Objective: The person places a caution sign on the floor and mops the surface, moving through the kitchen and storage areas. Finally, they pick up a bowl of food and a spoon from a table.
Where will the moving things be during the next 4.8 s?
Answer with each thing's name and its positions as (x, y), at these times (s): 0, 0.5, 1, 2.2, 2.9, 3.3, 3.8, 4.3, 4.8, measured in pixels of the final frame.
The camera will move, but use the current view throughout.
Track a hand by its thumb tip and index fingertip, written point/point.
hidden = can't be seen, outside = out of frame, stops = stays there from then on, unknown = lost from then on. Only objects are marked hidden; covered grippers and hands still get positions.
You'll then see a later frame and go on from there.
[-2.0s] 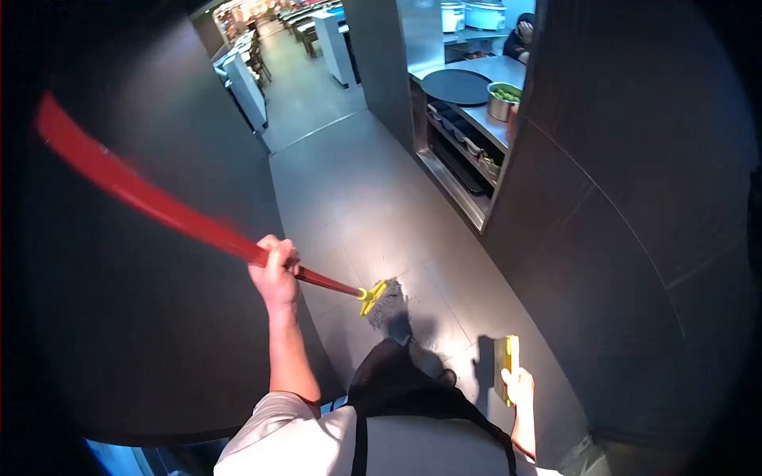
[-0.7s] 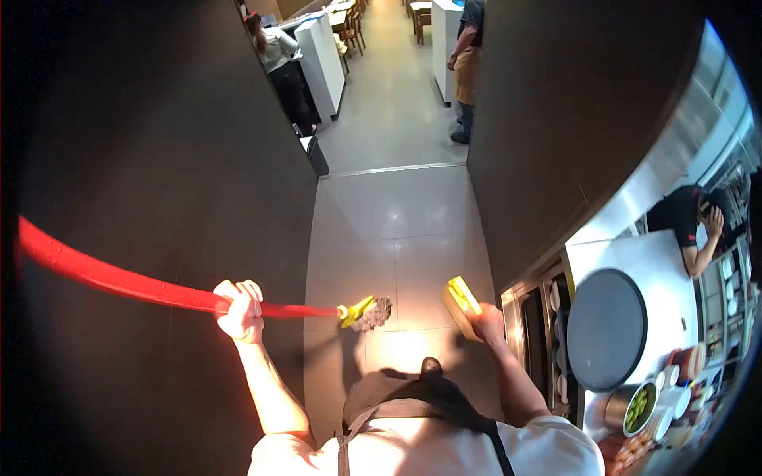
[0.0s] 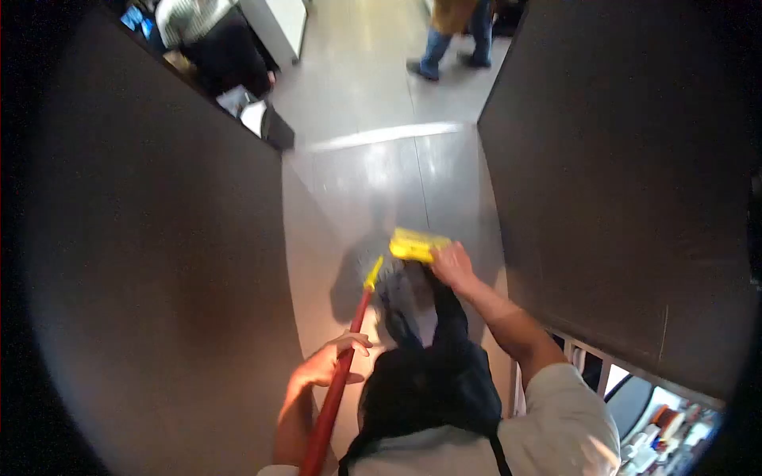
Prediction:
red-handled string mop: (336, 390) (360, 337) (374, 353) (373, 359) (324, 372) (300, 337) outside (359, 457) (339, 430)
yellow folding caution sign: (416, 246) (411, 219) (402, 226) (464, 227) (454, 248) stops
left hand: (364, 378)/(366, 357) (387, 210)/(388, 212) (368, 221)/(379, 222) (376, 267)/(379, 255) (341, 348)/(341, 349) (337, 318)/(337, 326) (320, 446)/(315, 440) (378, 410)/(375, 405) (362, 385)/(357, 382)
right hand: (431, 262)/(436, 255) (411, 239)/(417, 221) (413, 214)/(424, 225) (483, 221)/(490, 205) (454, 196)/(471, 176) (229, 355)/(240, 354) unknown

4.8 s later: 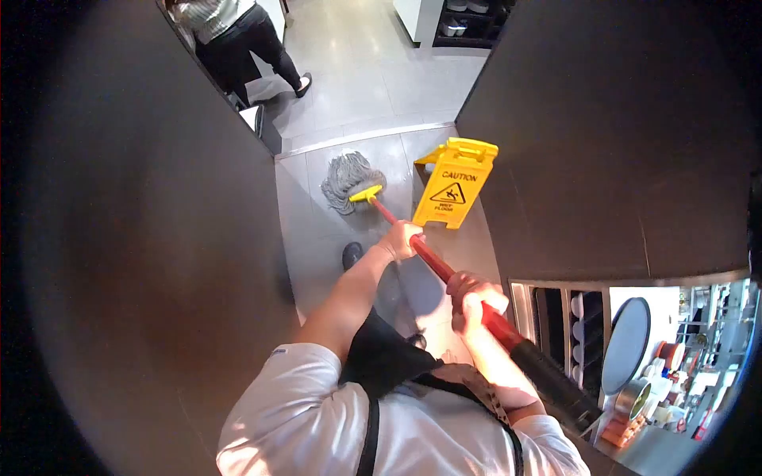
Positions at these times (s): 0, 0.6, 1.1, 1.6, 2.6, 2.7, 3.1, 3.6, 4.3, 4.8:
red-handled string mop: (431, 258) (406, 97) (407, 37) (428, 37) (472, 30) (482, 32) (476, 40) (375, 45) (352, 176) (362, 256)
left hand: (422, 244)/(418, 241) (409, 123)/(396, 124) (405, 78)/(397, 81) (429, 71)/(428, 73) (470, 60)/(462, 63) (483, 60)/(475, 63) (470, 73)/(473, 73) (373, 80)/(370, 81) (348, 192)/(340, 189) (358, 275)/(360, 270)
right hand: (468, 296)/(468, 303) (439, 48)/(444, 61) outside outside outside outside outside/(494, 1) outside (370, 140)/(371, 159) (365, 266)/(403, 282)

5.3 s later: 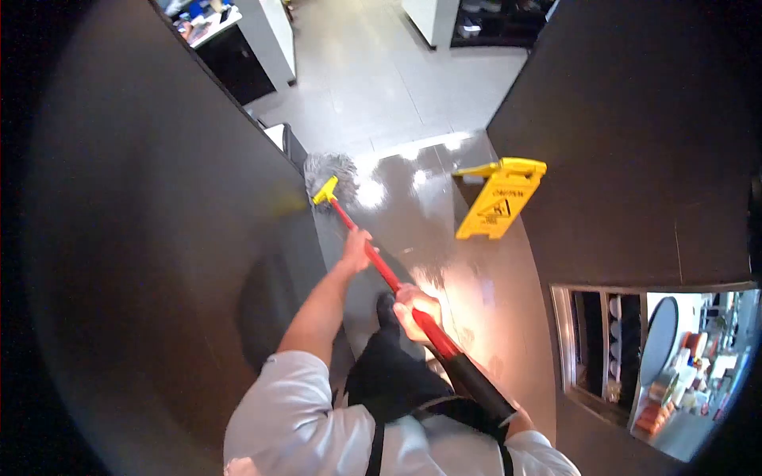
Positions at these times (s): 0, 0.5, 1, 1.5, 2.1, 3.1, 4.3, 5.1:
red-handled string mop: (382, 267) (495, 362) (512, 358) (504, 239) (380, 229) (450, 344) (635, 372) (614, 400)
yellow folding caution sign: (499, 199) (499, 199) (499, 199) (499, 199) (496, 200) (429, 187) stops
left hand: (373, 240)/(369, 232) (476, 333)/(462, 326) (483, 325)/(484, 324) (489, 233)/(480, 229) (354, 228)/(346, 244) (457, 316)/(458, 332) (615, 351)/(610, 349) (593, 375)/(590, 369)
right hand: (397, 305)/(406, 313) (539, 422)/(536, 422) (553, 422)/(554, 422) (541, 241)/(540, 257) (549, 164)/(537, 175) (457, 139)/(453, 143) (682, 380)/(673, 384) (643, 432)/(638, 428)

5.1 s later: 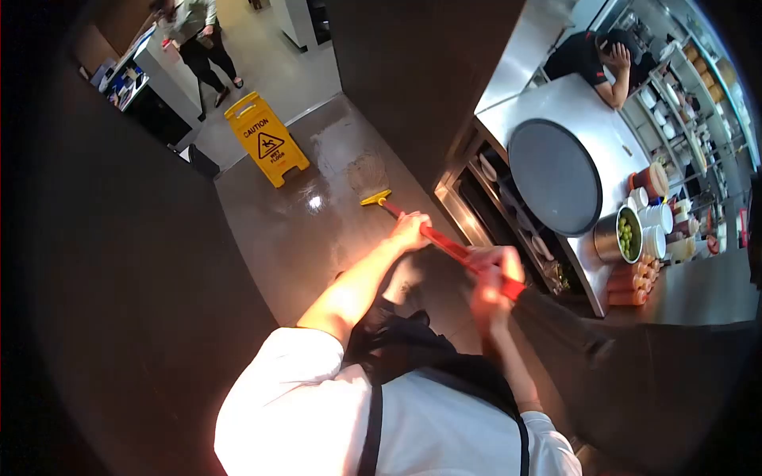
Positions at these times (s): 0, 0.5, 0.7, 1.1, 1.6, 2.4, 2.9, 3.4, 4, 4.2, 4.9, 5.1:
red-handled string mop: (444, 243) (435, 188) (382, 131) (370, 115) (456, 153) (395, 136) (562, 255) (508, 281) (451, 349) (476, 391) outside (574, 466)
left hand: (436, 237)/(425, 229) (425, 190)/(414, 190) (382, 139)/(376, 134) (365, 127)/(365, 116) (448, 182)/(433, 183) (385, 150)/(382, 142) (526, 275)/(518, 269) (479, 261)/(476, 260) (441, 324)/(440, 320) (464, 364)/(465, 362) (560, 451)/(550, 455) (560, 439)/(551, 443)
right hand: (489, 265)/(483, 265) (467, 196)/(478, 203) (385, 124)/(392, 129) (376, 111)/(379, 114) (523, 100)/(522, 119) (416, 120)/(417, 127) (663, 247)/(653, 258) (557, 316)/(557, 320) (454, 389)/(465, 390) (486, 427)/(494, 429) outside outside

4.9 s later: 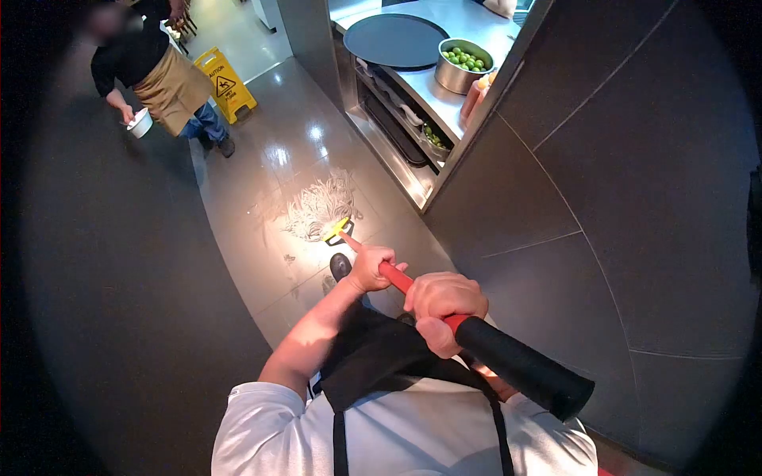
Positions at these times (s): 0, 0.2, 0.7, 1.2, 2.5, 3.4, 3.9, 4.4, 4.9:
red-handled string mop: (396, 277) (386, 243) (304, 118) (307, 100) (223, 106) (286, 72) (254, 108) (189, 176) (192, 209)
left hand: (404, 268)/(385, 269) (393, 238)/(378, 240) (304, 118)/(306, 122) (315, 110)/(307, 109) (228, 121)/(225, 111) (295, 108)/(289, 107) (273, 136)/(266, 144) (198, 183)/(197, 176) (208, 206)/(205, 207)
right hand: (418, 321)/(430, 320) (408, 257)/(416, 265) (298, 109)/(302, 111) (302, 88)/(311, 86) (221, 99)/(224, 99) (280, 19)/(294, 23) (233, 45)/(249, 55) (178, 179)/(180, 177) (168, 214)/(173, 215)

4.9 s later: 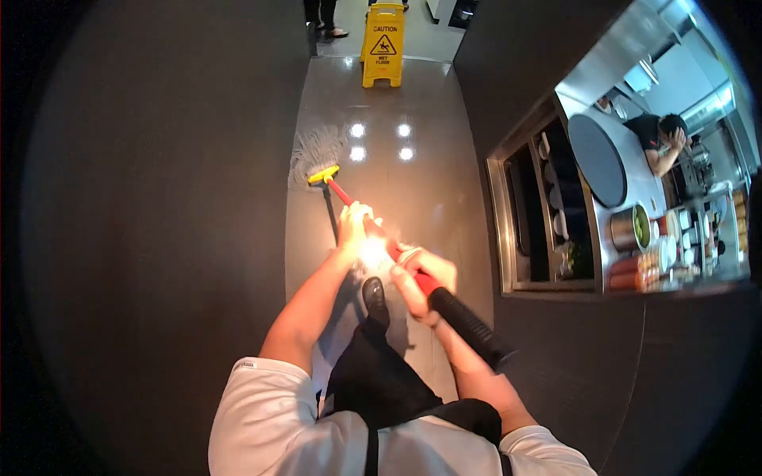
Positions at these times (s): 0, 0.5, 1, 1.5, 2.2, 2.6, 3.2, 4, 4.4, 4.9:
red-handled string mop: (383, 238) (422, 455) (327, 327) (331, 243) (451, 458) (448, 312) (481, 202) (588, 399) (593, 301) (541, 214)
left hand: (373, 218)/(368, 217) (406, 403)/(395, 399) (334, 280)/(328, 281) (332, 221)/(332, 209) (439, 402)/(427, 397) (439, 268)/(433, 267) (460, 198)/(464, 184) (555, 376)/(547, 369) (562, 281)/(557, 276) (515, 216)/(528, 204)
right hand: (396, 270)/(409, 280) outside (321, 409)/(338, 410) (324, 291)/(332, 297) outside (467, 378)/(473, 385) (501, 222)/(508, 223) (641, 441)/(628, 438) (644, 331)/(633, 335) (553, 236)/(558, 234)

